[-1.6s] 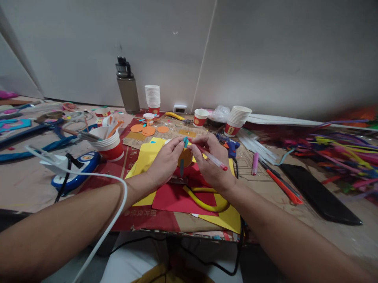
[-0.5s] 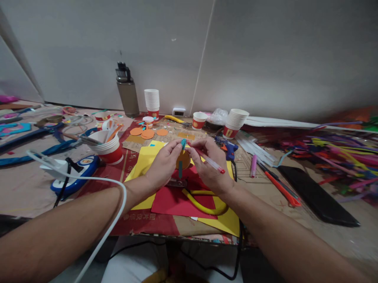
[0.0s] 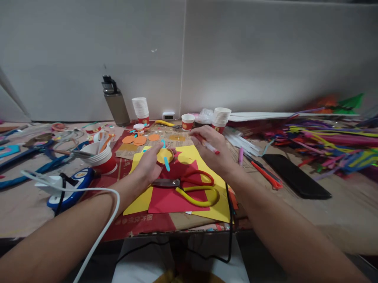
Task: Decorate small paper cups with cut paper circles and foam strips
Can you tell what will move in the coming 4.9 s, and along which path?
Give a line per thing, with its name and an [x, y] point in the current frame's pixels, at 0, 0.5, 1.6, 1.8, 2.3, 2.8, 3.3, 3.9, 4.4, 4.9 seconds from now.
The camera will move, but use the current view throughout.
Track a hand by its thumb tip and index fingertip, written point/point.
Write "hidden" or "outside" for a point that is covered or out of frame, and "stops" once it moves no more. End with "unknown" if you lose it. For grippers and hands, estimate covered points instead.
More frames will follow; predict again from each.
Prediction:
yellow paper circle with blue strips: [165, 156] [164, 158] [169, 161] [175, 164] [180, 163] [179, 167] [177, 166] [187, 159] [182, 163] [182, 163]
small red paper cup: [170, 155] [171, 154] hidden hidden hidden hidden [173, 155] [163, 154] [167, 164] [166, 167]
red pen: [208, 145] hidden hidden hidden hidden hidden hidden hidden [204, 162] [204, 162]
left hand: [164, 144]/[168, 145] [166, 148]/[167, 145] [169, 142]/[172, 140] [175, 150]/[177, 144] [176, 147]/[181, 146] [178, 148]/[183, 144] [174, 145]/[181, 146] [169, 152]/[166, 147] [173, 153]/[168, 158] [167, 150]/[163, 158]
right hand: [195, 138]/[190, 137] [208, 163]/[202, 160] [175, 154]/[173, 151] [178, 154]/[175, 152] [179, 152]/[181, 154] [179, 158]/[179, 156] [177, 160]/[179, 160] [188, 152]/[189, 147] [188, 152]/[190, 137] [199, 133]/[198, 136]

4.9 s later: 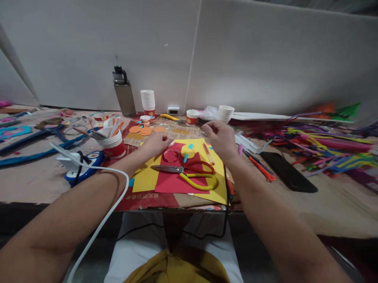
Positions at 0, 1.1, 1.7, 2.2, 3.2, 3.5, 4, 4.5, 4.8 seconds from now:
small red paper cup: [171, 156] [174, 145] [167, 137] [169, 136] stops
blue hot glue gun: hidden [221, 134] [201, 127] [193, 136] stops
left hand: [174, 140]/[169, 148] [170, 141]/[169, 139] [168, 130]/[171, 133] [165, 123]/[172, 129] stops
right hand: [205, 126]/[203, 129] [219, 139]/[220, 140] [198, 142]/[196, 136] [191, 146]/[188, 135] [191, 147]/[188, 135] [189, 148]/[185, 136] stops

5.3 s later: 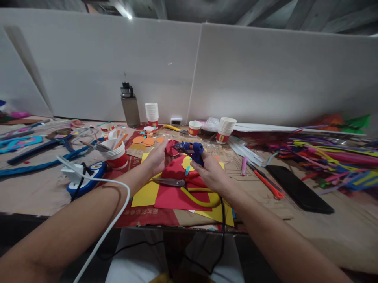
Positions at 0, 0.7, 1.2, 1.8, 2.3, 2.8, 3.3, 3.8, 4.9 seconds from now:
yellow paper circle with blue strips: [188, 164] [188, 164] [188, 164] [188, 164] [188, 165] [191, 163] [189, 161] [192, 156] [187, 153]
small red paper cup: [172, 148] [172, 148] [167, 147] [168, 149] [170, 149] [172, 152] [171, 154] [175, 155] [180, 160]
blue hot glue gun: [193, 150] [199, 146] [212, 139] [221, 148] [226, 154] stops
left hand: [168, 138]/[178, 142] [166, 137]/[178, 142] [160, 138]/[172, 142] [162, 138]/[173, 143] [165, 139]/[175, 143] [168, 140]/[176, 146] [168, 142]/[175, 149] [173, 142]/[180, 148] [188, 153]/[189, 147]
right hand: [191, 161]/[188, 151] [196, 157]/[194, 149] [210, 148]/[208, 148] [219, 152]/[224, 149] [194, 159]/[194, 159] [194, 153]/[196, 154] [190, 158]/[191, 154] [191, 153]/[194, 153] [188, 150]/[189, 150]

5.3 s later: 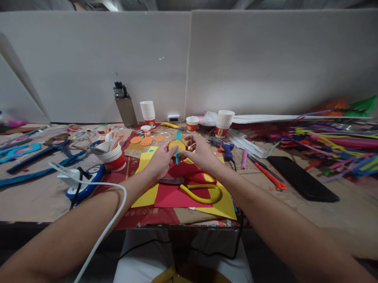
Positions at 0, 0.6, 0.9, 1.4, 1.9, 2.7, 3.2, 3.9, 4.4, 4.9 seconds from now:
yellow paper circle with blue strips: [177, 148] [183, 147] [183, 148] [183, 148] [168, 141] [157, 135] [167, 138] [163, 136] [166, 138] [171, 142]
small red paper cup: [179, 156] hidden hidden hidden hidden [166, 146] [168, 146] [170, 146] [171, 146] hidden
blue hot glue gun: [226, 149] [226, 149] [226, 149] [226, 149] [226, 149] [226, 149] [226, 149] [226, 149] [220, 142] [222, 146]
left hand: [182, 144]/[181, 141] [183, 146]/[183, 146] [185, 148]/[183, 151] [183, 148]/[179, 150] [168, 141]/[163, 141] [158, 135]/[152, 136] [169, 140]/[165, 139] [163, 138]/[157, 139] [167, 138]/[162, 139] [172, 142]/[168, 143]
right hand: [181, 151]/[184, 140] [183, 151]/[186, 149] [183, 148]/[187, 151] [181, 149]/[185, 151] [204, 132]/[203, 133] [183, 154]/[181, 149] [190, 144]/[189, 145] [188, 157]/[186, 158] [221, 135]/[220, 138] [222, 153]/[225, 151]

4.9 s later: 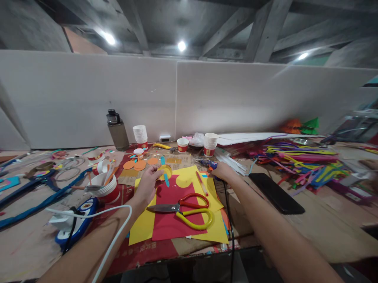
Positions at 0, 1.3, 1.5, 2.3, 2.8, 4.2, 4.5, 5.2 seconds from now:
blue hot glue gun: [210, 165] [189, 172] [189, 172] [187, 175] [189, 173] [187, 178] stops
right hand: [211, 174]/[213, 171] [188, 178]/[182, 171] [189, 179]/[183, 171] [189, 183]/[183, 177] [191, 179]/[186, 173] [187, 185]/[181, 177] [191, 182]/[187, 176] [190, 183]/[185, 177]

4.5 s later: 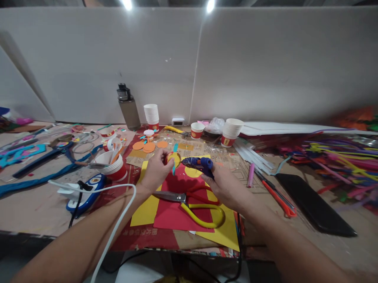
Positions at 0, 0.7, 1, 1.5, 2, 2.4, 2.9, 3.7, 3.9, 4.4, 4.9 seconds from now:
yellow paper circle with blue strips: [173, 160] [174, 160] [173, 159] [176, 163] [176, 163] [177, 164] [176, 164] [175, 160] [176, 160] [181, 164] [184, 162]
blue hot glue gun: [201, 164] [200, 167] [199, 167] [203, 164] [201, 166] [201, 165] [201, 167] [201, 166] [200, 168] [205, 162] [209, 159]
left hand: [172, 158]/[169, 158] [171, 159]/[170, 157] [172, 158]/[170, 156] [174, 162]/[173, 160] [174, 162]/[173, 160] [174, 163]/[173, 161] [173, 162]/[172, 160] [172, 160]/[171, 158] [173, 159]/[172, 157] [180, 167]/[182, 161] [176, 155]/[182, 155]

